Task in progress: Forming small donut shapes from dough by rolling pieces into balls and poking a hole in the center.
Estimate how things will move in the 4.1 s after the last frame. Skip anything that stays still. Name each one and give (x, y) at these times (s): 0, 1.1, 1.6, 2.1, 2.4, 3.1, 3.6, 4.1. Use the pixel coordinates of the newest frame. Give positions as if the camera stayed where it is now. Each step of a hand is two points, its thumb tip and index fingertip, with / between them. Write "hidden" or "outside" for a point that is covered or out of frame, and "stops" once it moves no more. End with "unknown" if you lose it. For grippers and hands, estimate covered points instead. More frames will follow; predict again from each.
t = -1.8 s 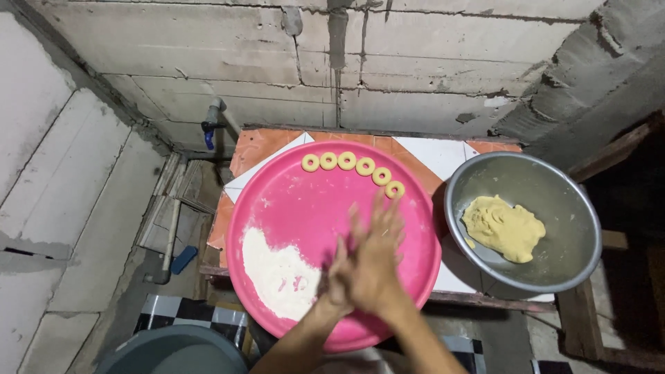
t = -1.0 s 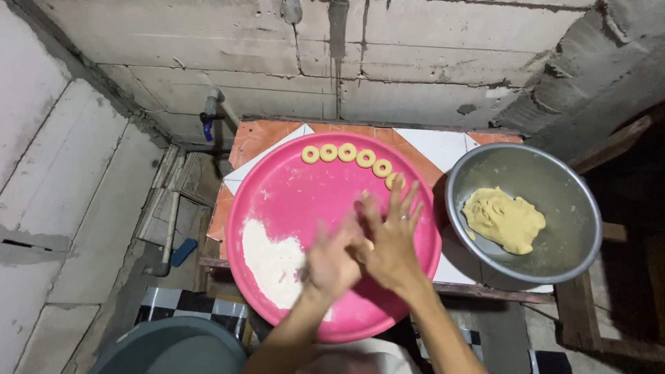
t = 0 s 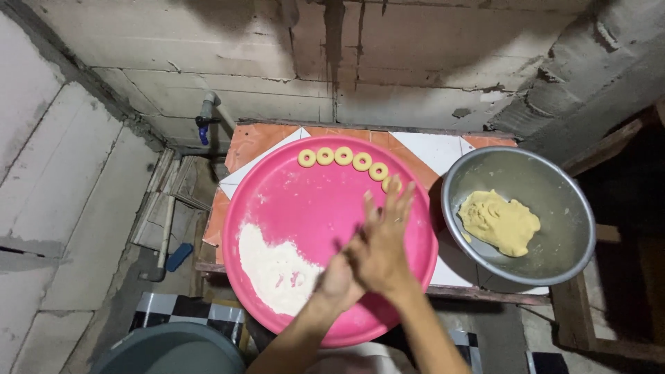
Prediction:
small yellow dough piece: hidden (362, 262) (352, 259) (343, 261) (339, 264) (336, 275) (333, 284) (319, 294)
left hand: (349, 241)/(373, 213) (335, 225)/(365, 218) (326, 220)/(363, 202) (317, 217)/(356, 199) (310, 217)/(348, 197) (301, 213)/(343, 191) (292, 240)/(337, 208) (262, 255)/(322, 220)
right hand: (338, 242)/(365, 196) (359, 237)/(410, 172) (363, 216)/(389, 178) (335, 216)/(352, 178) (330, 217)/(343, 179) (328, 210)/(341, 169) (331, 226)/(344, 184) (347, 292)/(340, 266)

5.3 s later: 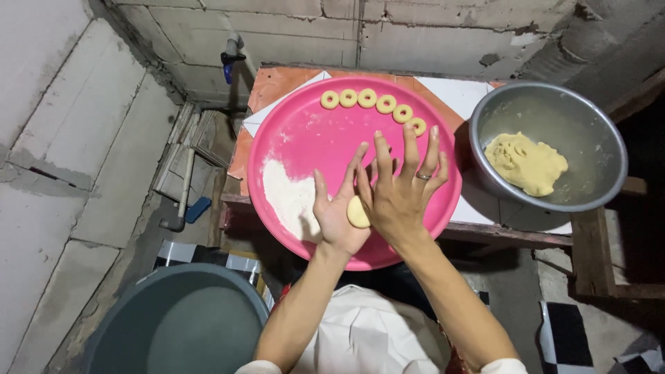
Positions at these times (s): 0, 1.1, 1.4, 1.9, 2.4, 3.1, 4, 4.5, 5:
small yellow dough piece: (359, 212) (362, 231) (350, 232) (353, 210) (356, 188) (358, 174) (375, 179) (369, 184) (368, 185)
left hand: (312, 172)/(365, 144) (315, 182)/(372, 147) (298, 190)/(355, 152) (295, 176)/(345, 138) (308, 155)/(357, 117) (304, 133)/(359, 104) (395, 202)/(387, 153) (394, 194)/(387, 167) (393, 195)/(385, 166)
right hand: (362, 161)/(378, 134) (368, 162)/(384, 134) (361, 170)/(378, 137) (354, 165)/(368, 129) (366, 136)/(383, 102) (378, 132)/(388, 103) (378, 182)/(391, 164) (365, 187)/(383, 163) (365, 182)/(377, 166)

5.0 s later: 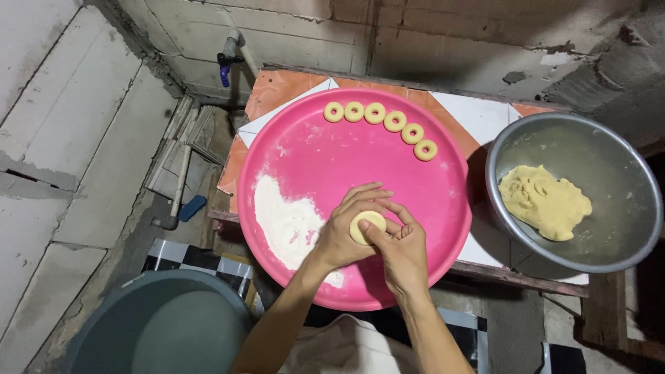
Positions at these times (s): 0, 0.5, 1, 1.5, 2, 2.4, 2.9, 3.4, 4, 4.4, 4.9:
small yellow dough piece: (367, 228) (366, 229) (369, 223) (364, 221) (369, 222) (377, 225) (374, 230) (370, 226) (381, 220) (328, 218) (253, 221)
left hand: (393, 243)/(387, 211) (393, 242)/(384, 211) (391, 230)/(381, 207) (390, 217)/(373, 204) (395, 228)/(382, 206) (399, 239)/(394, 211) (401, 239)/(395, 213) (395, 233)/(388, 210) (384, 239)/(383, 199) (287, 191)/(324, 179) (210, 202)/(241, 185)
right hand: (363, 223)/(379, 202) (367, 228)/(380, 197) (359, 230)/(381, 192) (361, 218)/(376, 194) (362, 227)/(381, 187) (368, 232)/(385, 189) (367, 233)/(381, 193) (361, 233)/(378, 190) (376, 219)/(390, 186) (375, 224)/(379, 228) (297, 243)/(290, 232)

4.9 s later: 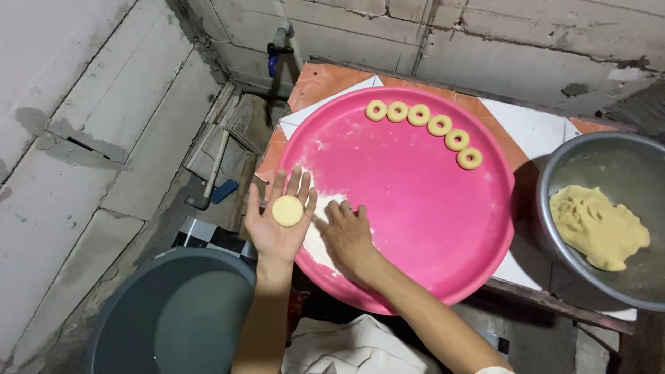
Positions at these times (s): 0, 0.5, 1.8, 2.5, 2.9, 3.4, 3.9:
small yellow dough piece: (288, 211) (316, 215) (373, 227) (375, 232) (378, 230) (383, 227) (387, 224)
left hand: (250, 187)/(281, 174) (284, 184)/(320, 175) (368, 197)/(412, 205) (385, 210)/(420, 213) (393, 218)/(421, 226) (400, 224)/(424, 234) (413, 224)/(419, 203)
right hand: (326, 238)/(320, 226) (364, 250)/(361, 229) (397, 271)/(376, 234) (393, 269)/(373, 232) (391, 270)/(373, 235) (393, 272)/(373, 247) (383, 269)/(381, 246)

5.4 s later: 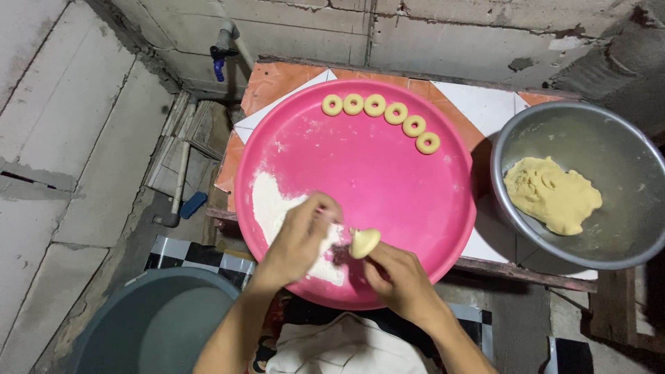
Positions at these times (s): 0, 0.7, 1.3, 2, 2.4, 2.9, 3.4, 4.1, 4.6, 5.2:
small yellow dough piece: (364, 243) (348, 230) (231, 231) (245, 234) (307, 223) (360, 223) (371, 209) (350, 219) (348, 217) (341, 222)
left hand: (330, 211)/(337, 219) (341, 211)/(359, 207) (201, 218)/(223, 211) (221, 218)/(240, 212) (289, 204)/(309, 200) (337, 201)/(362, 193) (353, 209)/(355, 187) (332, 203)/(358, 194) (344, 221)/(363, 201) (331, 203)/(361, 203)
right hand: (373, 263)/(364, 264) (351, 254)/(351, 242) (315, 233)/(312, 225) (301, 229)/(295, 210) (354, 252)/(352, 256) (545, 206)/(539, 200) (377, 222)/(377, 208) (359, 245)/(356, 225) (352, 246)/(343, 222) (352, 256)/(340, 226)

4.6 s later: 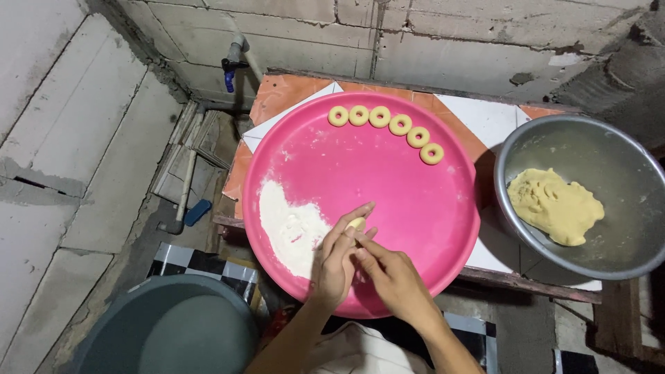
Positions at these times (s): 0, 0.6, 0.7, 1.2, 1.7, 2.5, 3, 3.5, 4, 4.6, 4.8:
small yellow dough piece: (355, 224) (348, 229) (355, 228) (357, 236) (363, 234) (291, 220) (292, 221) (324, 226) (358, 230) (367, 234) (362, 239)
left hand: (352, 228)/(371, 209) (339, 210)/(368, 211) (347, 215)/(370, 217) (355, 220)/(377, 213) (363, 231)/(372, 223) (283, 202)/(300, 199) (270, 199)/(299, 196) (342, 220)/(363, 214) (350, 217)/(366, 208) (370, 235)/(370, 204) (376, 235)/(369, 205)
right hand: (359, 253)/(350, 230) (359, 263)/(347, 233) (369, 253)/(351, 234) (356, 275)/(349, 233) (353, 287)/(348, 233) (333, 267)/(330, 243) (324, 263)/(328, 241) (343, 251)/(331, 234) (361, 257)/(355, 233) (353, 279)/(345, 257) (381, 264)/(345, 236)

